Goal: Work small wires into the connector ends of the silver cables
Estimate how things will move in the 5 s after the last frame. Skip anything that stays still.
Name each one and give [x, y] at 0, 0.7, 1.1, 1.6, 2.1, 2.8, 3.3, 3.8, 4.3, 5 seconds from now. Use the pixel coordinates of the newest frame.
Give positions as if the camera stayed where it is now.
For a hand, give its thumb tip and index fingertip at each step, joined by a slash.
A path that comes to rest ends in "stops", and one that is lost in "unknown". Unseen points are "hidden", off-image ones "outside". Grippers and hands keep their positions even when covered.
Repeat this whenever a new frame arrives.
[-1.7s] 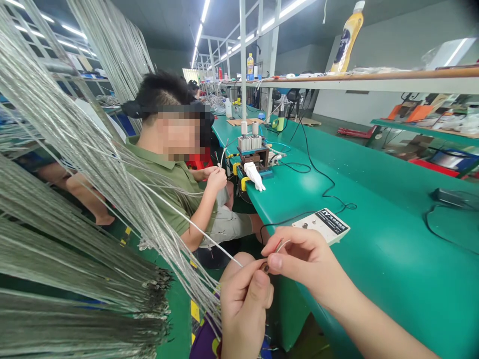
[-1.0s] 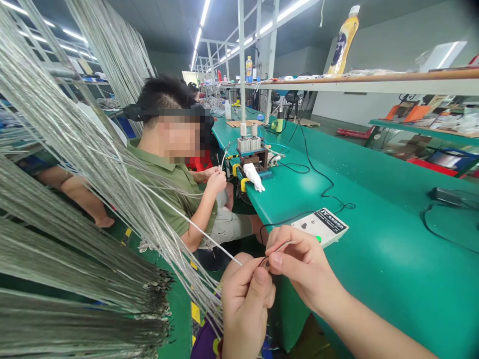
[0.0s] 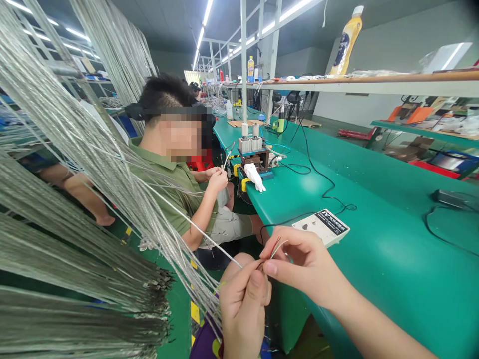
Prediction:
silver braided cable: [222, 249] [221, 248] [222, 248] [214, 255] [206, 248] [206, 246] [209, 246] stops
left hand: [254, 268]/[269, 297] [264, 264]/[283, 274] [258, 268]/[277, 276] [270, 268]/[286, 265] [264, 263]/[273, 268] [258, 263]/[260, 262] [263, 271]/[272, 278] [271, 277]/[272, 298] [263, 267]/[260, 288] [268, 266]/[268, 289]
right hand: [260, 267]/[263, 262] [283, 240]/[293, 248] [280, 242]/[285, 246] [271, 256]/[272, 261] [273, 253]/[274, 258] [271, 252]/[272, 256] [270, 283]/[268, 276] [277, 274]/[280, 268] [309, 224]/[311, 224] [272, 256]/[273, 257]

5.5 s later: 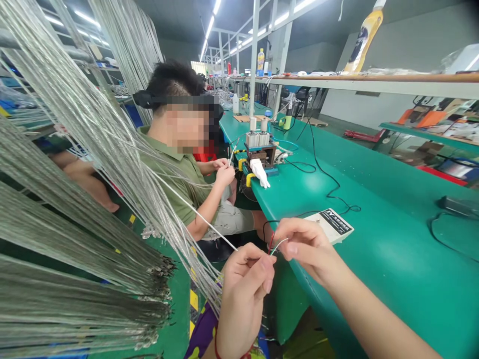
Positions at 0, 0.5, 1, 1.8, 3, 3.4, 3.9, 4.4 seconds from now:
left hand: [267, 253]/[269, 271] [268, 246]/[275, 258] [270, 246]/[258, 248] [268, 245]/[261, 257] [280, 254]/[283, 247] [283, 255]/[289, 248] [271, 251]/[277, 245] [263, 247]/[270, 255]
right hand: [283, 246]/[275, 239] [289, 233]/[284, 236] [280, 264]/[277, 256] [285, 235]/[283, 239] [295, 223]/[290, 236] [295, 226]/[293, 240] [287, 224]/[282, 227] [280, 231]/[261, 232]

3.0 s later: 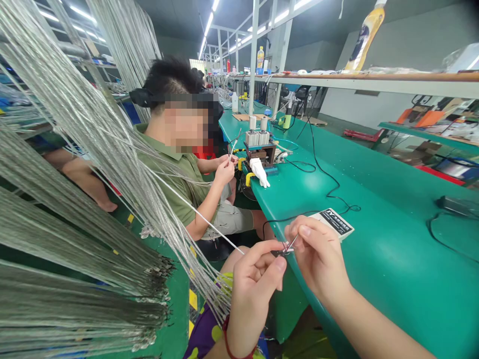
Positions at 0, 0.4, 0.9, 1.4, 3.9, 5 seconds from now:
silver braided cable: [223, 236] [226, 239] [223, 236] [220, 236] [249, 201] [249, 205]
bundle of silver cables: [135, 179] [135, 179] [135, 179] [135, 179] [137, 187] [154, 187]
left hand: [282, 256]/[285, 248] [285, 256]/[291, 249] [272, 252]/[279, 246] [265, 249]/[271, 257] [194, 275]/[186, 272] [219, 260]/[218, 267]
right hand: [298, 225]/[292, 237] [297, 227]/[295, 242] [289, 225]/[284, 228] [283, 232]/[263, 233] [288, 183]/[292, 179] [244, 288]/[238, 272]

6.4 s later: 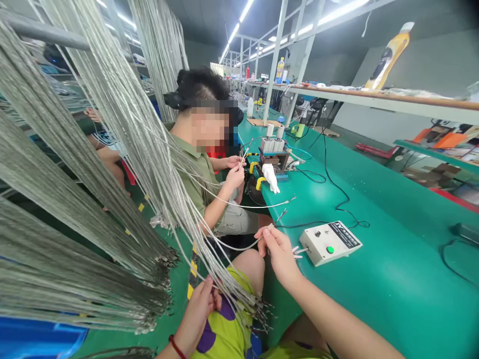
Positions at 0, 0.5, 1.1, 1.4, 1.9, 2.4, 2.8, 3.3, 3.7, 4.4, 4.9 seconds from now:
silver braided cable: [243, 248] [239, 248] [226, 249] [223, 249] [215, 253] [229, 255] [228, 255] [224, 248] stops
left hand: [219, 274]/[217, 289] [219, 264]/[206, 275] [273, 236]/[279, 240] [272, 241]/[281, 249] [261, 251]/[268, 242] [277, 281]/[286, 279] [274, 271]/[284, 271] [268, 258]/[276, 252] [267, 258]/[273, 251] [268, 261]/[273, 257] [265, 261]/[270, 256]
right hand: [264, 228]/[255, 240] [253, 234]/[255, 260] [286, 233]/[284, 229] [275, 238]/[272, 242] [272, 246]/[273, 255] [268, 252]/[282, 271] [276, 244]/[289, 295] [278, 252]/[290, 290] [278, 258]/[286, 282] [284, 260]/[277, 268] [282, 249]/[288, 269]

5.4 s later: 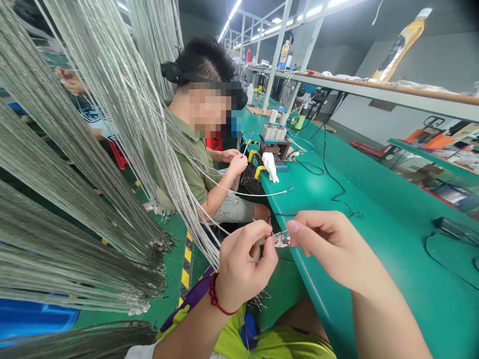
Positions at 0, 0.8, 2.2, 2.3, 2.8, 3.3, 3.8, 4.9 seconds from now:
left hand: [268, 239]/[273, 233] [269, 240]/[273, 232] [272, 241]/[274, 235] [272, 241]/[274, 234] [272, 240]/[273, 234] [271, 238]/[274, 234] [270, 237]/[270, 233] [270, 247]/[267, 244]
right hand: [284, 223]/[297, 253] [291, 224]/[297, 244] [290, 231]/[287, 237] [289, 229]/[285, 235] [288, 226]/[286, 234] [296, 221]/[301, 239] [289, 227]/[286, 237] [291, 233]/[283, 238]

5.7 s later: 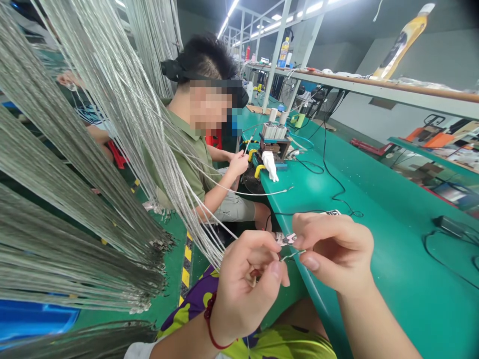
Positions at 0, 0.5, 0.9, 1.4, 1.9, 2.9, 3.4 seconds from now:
silver braided cable: [230, 232] [231, 233] [236, 234] [242, 233] [228, 224] [239, 231] [237, 225]
left hand: [278, 264]/[278, 255] [282, 264]/[280, 256] [291, 281]/[289, 270] [298, 278]/[301, 278] [268, 233]/[266, 234] [306, 261]/[291, 251] [282, 250]/[276, 240]
right hand: [296, 260]/[298, 254] [303, 263]/[302, 261] [312, 277]/[312, 274] [315, 268]/[322, 282] [285, 243]/[281, 243] [315, 256]/[311, 260] [303, 228]/[309, 233]

